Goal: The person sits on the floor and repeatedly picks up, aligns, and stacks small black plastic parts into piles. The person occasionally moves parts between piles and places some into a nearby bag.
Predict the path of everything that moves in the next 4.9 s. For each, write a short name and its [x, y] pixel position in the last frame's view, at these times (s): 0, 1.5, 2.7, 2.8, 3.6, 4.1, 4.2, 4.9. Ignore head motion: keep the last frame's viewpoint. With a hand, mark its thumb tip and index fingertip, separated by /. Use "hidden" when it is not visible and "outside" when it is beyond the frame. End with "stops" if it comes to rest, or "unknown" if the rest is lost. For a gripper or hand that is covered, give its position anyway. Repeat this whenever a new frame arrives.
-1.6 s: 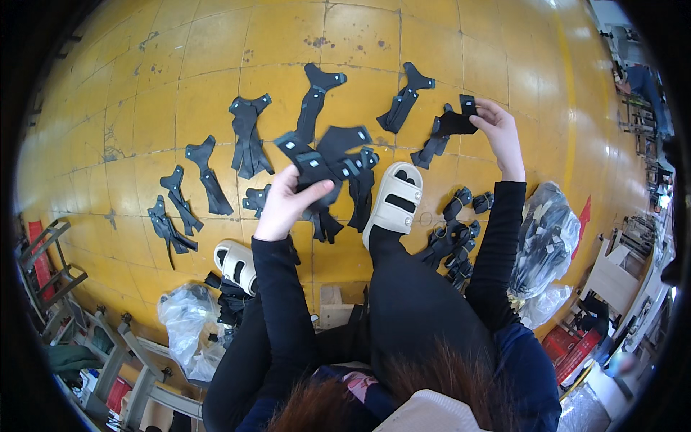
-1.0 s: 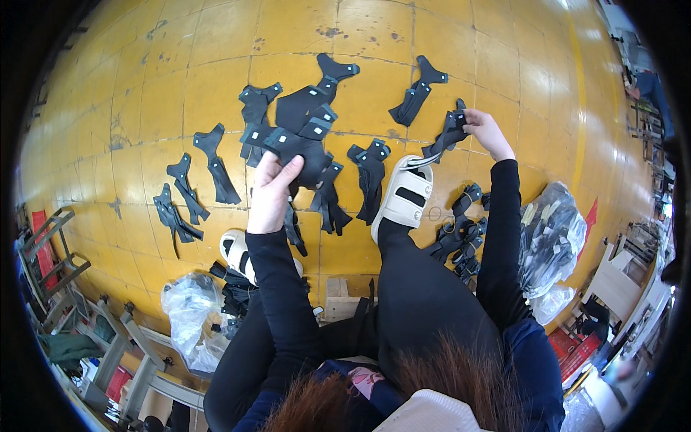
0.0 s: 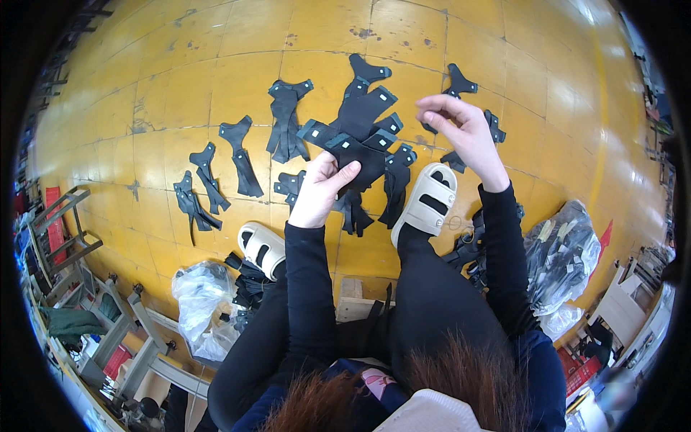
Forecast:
stack of black Y-shaped parts: [358, 154] [353, 149] [358, 159] [360, 159] [360, 151] [348, 143] [349, 143] [388, 168]
black Y-shaped part: [362, 110] [455, 83] stops
black Y-shaped part: hidden hidden hidden hidden [388, 155] [376, 149] [383, 147] [376, 142]
left hand: [354, 165]/[355, 152] [356, 160]/[355, 148] [356, 161]/[365, 140] [358, 163]/[367, 141] [362, 164]/[369, 152] [354, 157]/[360, 146] [358, 158]/[364, 150] [396, 185]/[393, 178]
right hand: [430, 117]/[422, 108] [473, 93]/[469, 82] [405, 124]/[404, 107] [395, 131]/[392, 114] [393, 127]/[386, 123] [386, 154]/[388, 141] [392, 149]/[395, 139] [381, 152]/[383, 137]

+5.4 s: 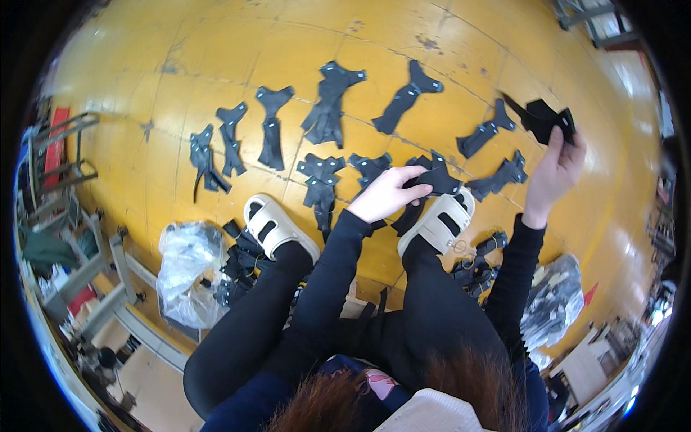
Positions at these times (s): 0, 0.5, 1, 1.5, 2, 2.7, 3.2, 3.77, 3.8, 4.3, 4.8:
stack of black Y-shaped parts: [436, 178] [377, 119] [429, 155] [375, 127] [406, 135] [366, 124] [382, 126] [378, 123] [379, 123] [364, 135] [383, 121]
black Y-shaped part: [544, 120] [473, 146] [499, 119] [506, 118] [470, 145] [528, 123] [491, 128] [496, 125] stops
black Y-shaped part: hidden hidden hidden hidden hidden hidden hidden [406, 141] [408, 143] [418, 86] [421, 82]
left hand: [430, 188]/[429, 185] [389, 137]/[383, 123] [435, 169]/[439, 152] [383, 142]/[386, 134] [417, 155]/[419, 134] [365, 133]/[381, 125] [385, 139]/[397, 131] [397, 152]/[405, 144] [397, 153]/[405, 145] [385, 153]/[386, 139] [380, 139]/[386, 122]
right hand: [557, 132]/[568, 123] [482, 162]/[486, 127] [513, 128]/[525, 104] [516, 130]/[527, 111] [480, 148]/[484, 124] [534, 134]/[541, 127] [500, 132]/[505, 127] [434, 152]/[427, 131] [428, 156]/[420, 138] [436, 91]/[433, 87] [415, 116]/[404, 110]

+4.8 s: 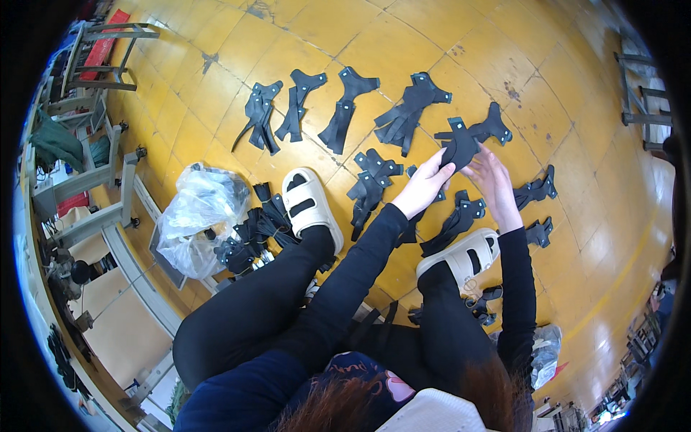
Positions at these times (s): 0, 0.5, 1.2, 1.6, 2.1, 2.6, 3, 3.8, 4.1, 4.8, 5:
stack of black Y-shaped parts: [460, 148] [467, 157] [530, 245] [510, 346] [502, 368] outside outside [465, 377] [465, 379] [466, 365] [460, 377]
thick banded bundle of black parts: hidden hidden hidden hidden [436, 401] [436, 401] [434, 396] [431, 387] [430, 391] outside [485, 424]
left hand: [453, 164]/[460, 150] [458, 165]/[469, 162] [592, 329]/[610, 264] unknown
right hand: [486, 155]/[476, 145] [481, 168]/[487, 142] [524, 260]/[535, 252] [511, 353]/[515, 349] [499, 376]/[503, 374] outside outside [418, 380]/[420, 387] [421, 387]/[421, 389] [467, 427]/[474, 418] [460, 415]/[484, 406]

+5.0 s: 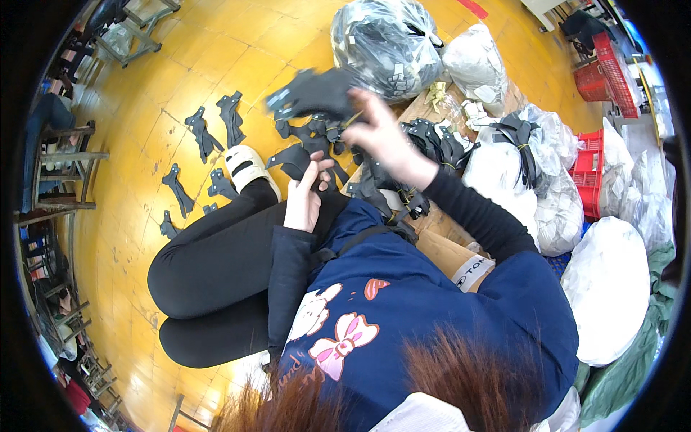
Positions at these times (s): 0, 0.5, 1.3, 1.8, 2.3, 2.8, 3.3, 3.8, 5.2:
stack of black Y-shaped parts: [294, 161] [259, 186] [270, 188] [299, 159] [275, 171] [275, 171] [291, 168] [296, 162] [293, 171]
thick banded bundle of black parts: [322, 95] [280, 158] [289, 158] [386, 107] [418, 138] stops
thin banded bundle of black parts: [390, 169] [390, 169] [390, 169] [390, 169] [390, 169] [390, 169] [373, 143] [337, 178] [323, 162]
left hand: [310, 162]/[321, 153] [313, 171]/[313, 154] [333, 180]/[324, 160] [307, 164]/[318, 161] [296, 162]/[300, 181] [298, 160]/[299, 183] [312, 163]/[325, 170] [343, 182]/[328, 151] [344, 176]/[338, 162]
right hand: [345, 132]/[346, 95] [317, 192]/[306, 164] [323, 191]/[318, 154] [402, 134]/[405, 113] [423, 168]/[420, 149] [404, 199]/[403, 198] [386, 168]/[381, 160] [359, 215]/[349, 197] [336, 196]/[332, 197]

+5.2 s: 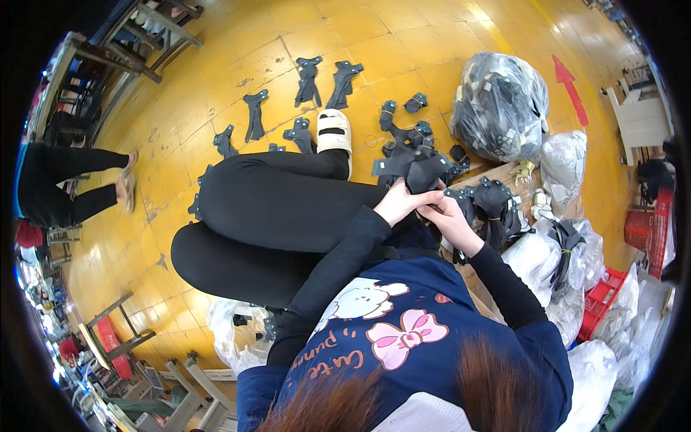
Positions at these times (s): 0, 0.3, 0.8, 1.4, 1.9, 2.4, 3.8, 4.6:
stack of black Y-shaped parts: [397, 165] [377, 162] [400, 166] [423, 188] [210, 236] [172, 240] hidden hidden
thin banded bundle of black parts: [424, 173] [407, 149] [429, 154] [438, 151] [219, 183] [181, 234] [257, 136] [234, 160]
left hand: [440, 195]/[436, 181] [417, 159]/[424, 159] [440, 167]/[440, 174] [440, 165]/[438, 161] [209, 181]/[236, 179] [186, 229]/[188, 230] [266, 145]/[269, 147] [239, 152]/[247, 158]
right hand: [420, 207]/[414, 206] [421, 195]/[420, 198] [431, 188]/[426, 187] [438, 150]/[432, 156] [299, 91]/[300, 91] [307, 100]/[307, 99] [266, 137]/[266, 135] [253, 139]/[246, 146]

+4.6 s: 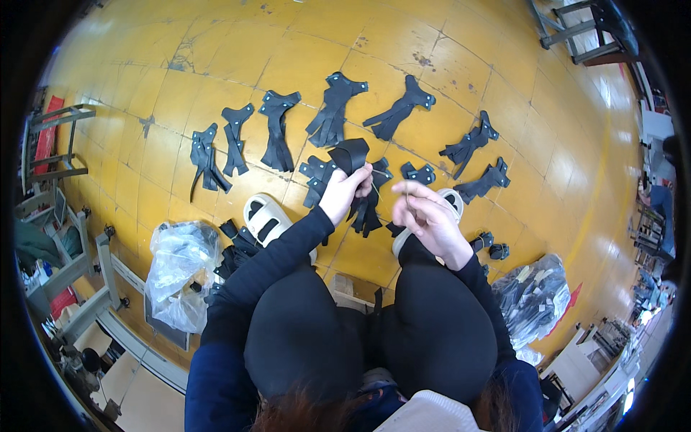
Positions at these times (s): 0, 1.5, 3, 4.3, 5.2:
thin banded bundle of black parts: [350, 157] [346, 100] hidden hidden hidden
yellow rubber band: [408, 205] [373, 160] hidden hidden hidden
left hand: [368, 163]/[368, 179] [315, 145]/[323, 134] [350, 178]/[352, 172] [366, 220]/[385, 212] [369, 221]/[384, 209]
right hand: [413, 200]/[393, 189] [425, 164]/[411, 146] [433, 353]/[436, 348] [414, 357]/[414, 354] [415, 356]/[412, 354]

